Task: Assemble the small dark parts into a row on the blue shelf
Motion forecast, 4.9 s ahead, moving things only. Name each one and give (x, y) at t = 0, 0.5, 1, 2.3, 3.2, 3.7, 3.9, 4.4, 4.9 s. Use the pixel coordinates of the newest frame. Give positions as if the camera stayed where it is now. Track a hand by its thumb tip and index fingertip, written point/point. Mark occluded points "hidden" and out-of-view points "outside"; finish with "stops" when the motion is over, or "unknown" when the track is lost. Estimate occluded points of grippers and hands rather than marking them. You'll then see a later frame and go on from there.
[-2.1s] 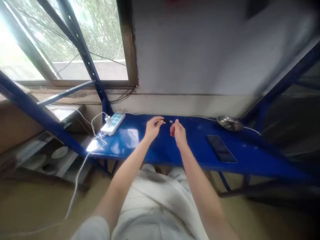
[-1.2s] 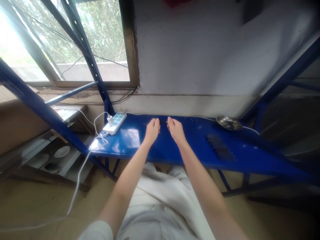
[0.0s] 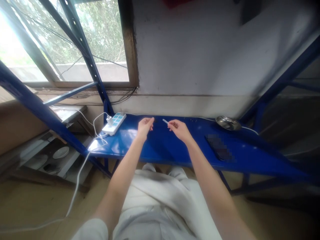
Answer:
small black USB drive: (154, 120) (162, 124) (173, 125) (173, 128) stops
small black USB drive: hidden hidden (150, 126) (150, 126) (150, 126) (155, 124) (157, 123) (162, 120) (161, 119)
small translucent cap: (165, 121) (164, 121) (174, 123) (175, 129) stops
small translucent cap: hidden hidden hidden (150, 129) hidden hidden hidden (166, 120) (166, 120)
left hand: (156, 119)/(154, 122) (162, 121)/(161, 124) (156, 130)/(156, 132) (154, 136)/(155, 138) (150, 133)/(150, 129) (153, 133)/(150, 122) (151, 133)/(150, 123) (158, 120)/(159, 120) (159, 118)/(160, 119)
right hand: (168, 125)/(167, 125) (161, 126)/(163, 127) (172, 123)/(173, 126) (173, 131)/(173, 132) (176, 132)/(176, 132) (176, 133)/(178, 131) (174, 129)/(174, 127) (169, 124)/(169, 126) unknown

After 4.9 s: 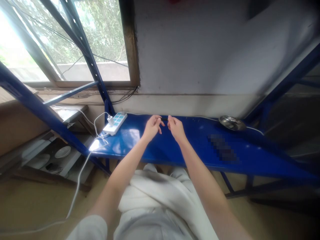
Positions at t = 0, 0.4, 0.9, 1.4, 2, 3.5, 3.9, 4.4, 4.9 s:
small black USB drive: (163, 119) (162, 120) (160, 121) (155, 120) (163, 123) (174, 132) stops
small translucent cap: (168, 120) (167, 120) (165, 121) (165, 120) (165, 122) hidden (178, 132) stops
left hand: (161, 118)/(161, 119) (160, 116)/(159, 123) (158, 118)/(154, 124) (156, 120)/(155, 125) (161, 122)/(163, 124) (152, 136)/(155, 137) (152, 136)/(155, 138) unknown

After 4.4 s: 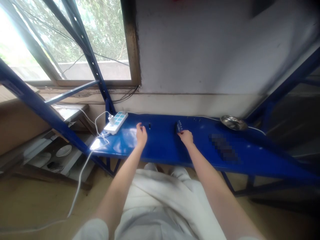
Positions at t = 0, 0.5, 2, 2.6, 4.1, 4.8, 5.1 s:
small black USB drive: (150, 126) hidden (165, 121) (157, 118) (179, 131) (177, 134) (178, 134)
small translucent cap: (150, 129) hidden (173, 121) (176, 118) (181, 131) (180, 133) (180, 134)
right hand: (178, 133)/(179, 134) (183, 130)/(183, 132) (177, 121)/(175, 127) (177, 121)/(175, 120) (178, 132)/(180, 134) (175, 135)/(176, 136) (177, 136)/(176, 136)

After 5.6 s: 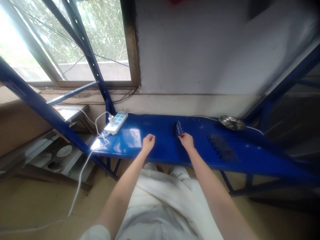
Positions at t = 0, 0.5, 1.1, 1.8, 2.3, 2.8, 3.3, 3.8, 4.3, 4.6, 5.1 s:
small black USB drive: (178, 134) (178, 134) (177, 134) (160, 130) (157, 127) (160, 125) (162, 126) (161, 126) (153, 126) (150, 127) (150, 127)
small translucent cap: (181, 134) (181, 134) (182, 134) (180, 134) (165, 126) (164, 127) (164, 127) (163, 128) hidden hidden hidden
left hand: (154, 137)/(155, 140) (171, 140)/(174, 131) (174, 137)/(176, 133) (161, 131)/(161, 129) (158, 127)/(158, 126) (158, 127)/(159, 123) (162, 127)/(161, 126) (164, 129)/(163, 128) (154, 129)/(153, 130) (150, 131)/(150, 132) (151, 131)/(150, 131)
right hand: (179, 136)/(180, 136) (180, 137)/(181, 136) (180, 137)/(181, 136) (180, 135)/(180, 137) (167, 130)/(168, 131) (166, 129)/(166, 131) (166, 129)/(166, 131) (165, 129)/(164, 131) (178, 128)/(177, 128) (182, 127)/(181, 128) (184, 130)/(183, 131)

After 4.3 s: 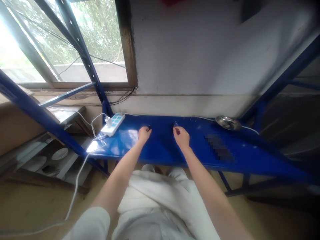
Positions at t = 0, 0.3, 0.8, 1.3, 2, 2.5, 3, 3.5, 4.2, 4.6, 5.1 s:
small black USB drive: (174, 132) (174, 132) (174, 132) (174, 132) (170, 132) (164, 130) (161, 128) (162, 128) (156, 123) (150, 127) (150, 127)
small translucent cap: (177, 131) (177, 131) (177, 131) (177, 131) (177, 132) (170, 132) (167, 131) (167, 132) (156, 126) (150, 130) (150, 130)
left hand: (151, 130)/(150, 132) (147, 132)/(147, 133) (148, 132)/(147, 132) (161, 133)/(161, 132) (168, 134)/(170, 134) (163, 131)/(164, 130) (161, 129)/(162, 128) (162, 128)/(163, 127) (155, 122)/(156, 122) (150, 126)/(150, 126) (150, 126)/(150, 126)
right hand: (174, 129)/(173, 129) (178, 128)/(177, 129) (180, 131)/(180, 131) (177, 136)/(179, 135) (176, 135)/(177, 135) (170, 134)/(170, 135) (168, 133)/(168, 136) (169, 133)/(168, 136) (169, 133)/(167, 132) (174, 134)/(171, 133) (174, 135)/(173, 134)

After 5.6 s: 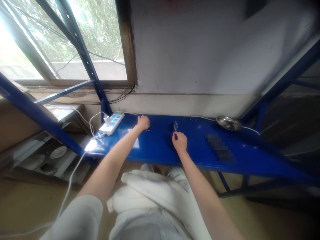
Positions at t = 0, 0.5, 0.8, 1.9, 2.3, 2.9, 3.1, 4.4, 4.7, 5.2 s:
small black USB drive: (173, 128) (173, 128) (173, 128) (167, 128) (164, 127) (162, 125) (165, 127) (158, 128) stops
small translucent cap: (175, 127) (175, 127) (175, 127) (175, 127) (175, 130) (167, 129) (166, 129) hidden hidden (157, 129)
left hand: (149, 126)/(149, 126) (155, 122)/(155, 121) (164, 127)/(166, 124) (167, 129)/(168, 128) (164, 128)/(163, 127) (162, 128)/(163, 124) (163, 130)/(167, 125) (147, 133)/(150, 132) stops
right hand: (174, 135)/(172, 134) (174, 135)/(173, 134) (175, 135)/(174, 135) (176, 133)/(177, 133) (174, 132)/(174, 133) (168, 131)/(168, 133) (167, 131)/(167, 132) (158, 131)/(158, 131) (157, 131)/(158, 130) (169, 130)/(169, 131)

